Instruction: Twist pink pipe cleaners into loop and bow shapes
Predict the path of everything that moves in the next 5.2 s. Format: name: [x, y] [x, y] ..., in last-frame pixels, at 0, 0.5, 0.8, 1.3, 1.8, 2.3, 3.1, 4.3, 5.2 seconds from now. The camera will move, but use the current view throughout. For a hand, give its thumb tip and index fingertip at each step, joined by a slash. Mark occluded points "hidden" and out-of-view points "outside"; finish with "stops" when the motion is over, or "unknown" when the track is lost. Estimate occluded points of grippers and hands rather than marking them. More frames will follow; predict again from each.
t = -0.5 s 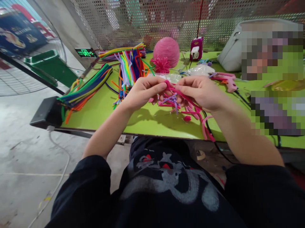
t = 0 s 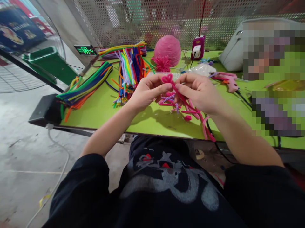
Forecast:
left hand: [174, 86]/[171, 86] [177, 92]/[173, 93] [178, 92]/[173, 93] [174, 95]/[173, 96] [173, 96]/[173, 94] [176, 97]/[171, 97] [178, 92]/[164, 104] [177, 94]/[172, 95] [180, 83]/[178, 83]
right hand: [169, 86]/[176, 88] [169, 89]/[174, 89] [171, 85]/[180, 89] [174, 89]/[185, 95] [175, 95]/[178, 96] [175, 99]/[180, 97] [178, 100]/[176, 105] [178, 95]/[180, 99] [274, 101]/[273, 98]

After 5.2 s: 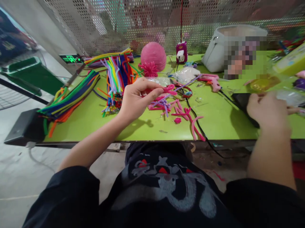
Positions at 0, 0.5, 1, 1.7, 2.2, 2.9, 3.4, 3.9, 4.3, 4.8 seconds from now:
left hand: [164, 89]/[163, 88] [175, 94]/[177, 76] [169, 93]/[167, 92] [167, 100]/[172, 100] [170, 98]/[174, 100] [174, 89]/[168, 87] [178, 92]/[171, 90] [179, 97]/[167, 93] [174, 96]/[168, 89] [176, 92]/[168, 84]
right hand: [251, 97]/[250, 94] [172, 76]/[175, 89] [169, 85]/[176, 99] [168, 94]/[178, 102] [168, 90]/[174, 98] [172, 90]/[176, 95] [169, 95]/[177, 96] [170, 94]/[174, 92] [167, 94]/[175, 91] [170, 91]/[179, 88]

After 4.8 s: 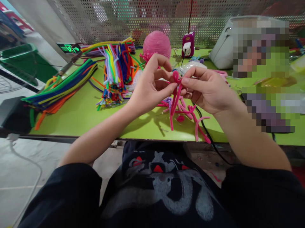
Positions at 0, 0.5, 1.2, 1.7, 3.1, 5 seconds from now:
left hand: [182, 85]/[173, 76] [179, 90]/[178, 86] [170, 113]/[162, 106] [175, 96]/[170, 95] [175, 85]/[172, 85] [168, 108]/[164, 108]
right hand: [175, 83]/[186, 81] [177, 78]/[190, 79] [177, 80]/[190, 79] [170, 84]/[183, 85] [173, 79]/[181, 89] [169, 109]/[179, 110]

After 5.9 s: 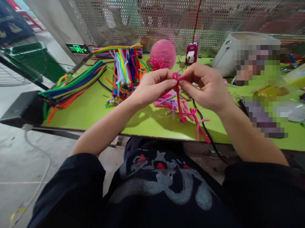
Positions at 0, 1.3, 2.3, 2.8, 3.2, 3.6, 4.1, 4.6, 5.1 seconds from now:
left hand: [178, 83]/[171, 86] [176, 81]/[171, 87] [183, 88]/[174, 93] [193, 84]/[176, 94] [184, 85]/[174, 94] [189, 76]/[174, 88] [186, 82]/[179, 88] [176, 85]/[176, 88] [177, 93]/[173, 96]
right hand: [176, 83]/[179, 85] [172, 82]/[177, 83] [180, 82]/[184, 87] [184, 77]/[189, 90] [188, 85]/[187, 88] [191, 74]/[191, 77] [178, 84]/[184, 87] [181, 89]/[179, 90] [172, 95]/[182, 96]

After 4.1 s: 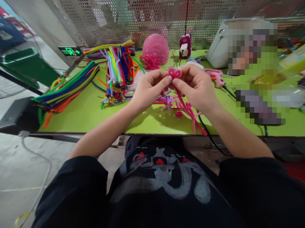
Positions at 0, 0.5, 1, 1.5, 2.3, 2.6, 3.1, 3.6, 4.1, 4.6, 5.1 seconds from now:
left hand: [177, 76]/[171, 82] [169, 80]/[169, 83] [170, 87]/[166, 91] [165, 93]/[156, 94] [174, 87]/[171, 78] [172, 101]/[170, 78] [178, 80]/[168, 85] [177, 71]/[167, 83] [179, 82]/[170, 86] [178, 85]/[168, 88] [177, 86]/[166, 89]
right hand: [169, 78]/[176, 80] [174, 84]/[172, 85] [164, 90]/[175, 90] [167, 93]/[173, 97] [166, 89]/[169, 95] [172, 95]/[176, 104] [175, 82]/[176, 95] [169, 88]/[175, 90] [176, 84]/[182, 90] [176, 84]/[183, 89] [182, 86]/[182, 87]

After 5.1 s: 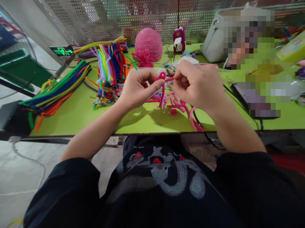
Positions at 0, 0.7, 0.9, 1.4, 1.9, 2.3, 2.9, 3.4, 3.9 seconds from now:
left hand: [167, 83]/[158, 87] [167, 83]/[161, 83] [169, 93]/[165, 81] [163, 94]/[169, 91] [168, 84]/[164, 83] [163, 92]/[165, 91] [165, 93]/[169, 78] [166, 94]/[161, 85] [163, 93]/[163, 91]
right hand: [174, 83]/[174, 84] [161, 82]/[173, 86] [161, 80]/[174, 83] [167, 74]/[178, 82] [166, 76]/[180, 81] [164, 79]/[173, 87] [167, 83]/[177, 86] [162, 83]/[173, 90] [165, 87]/[175, 89]

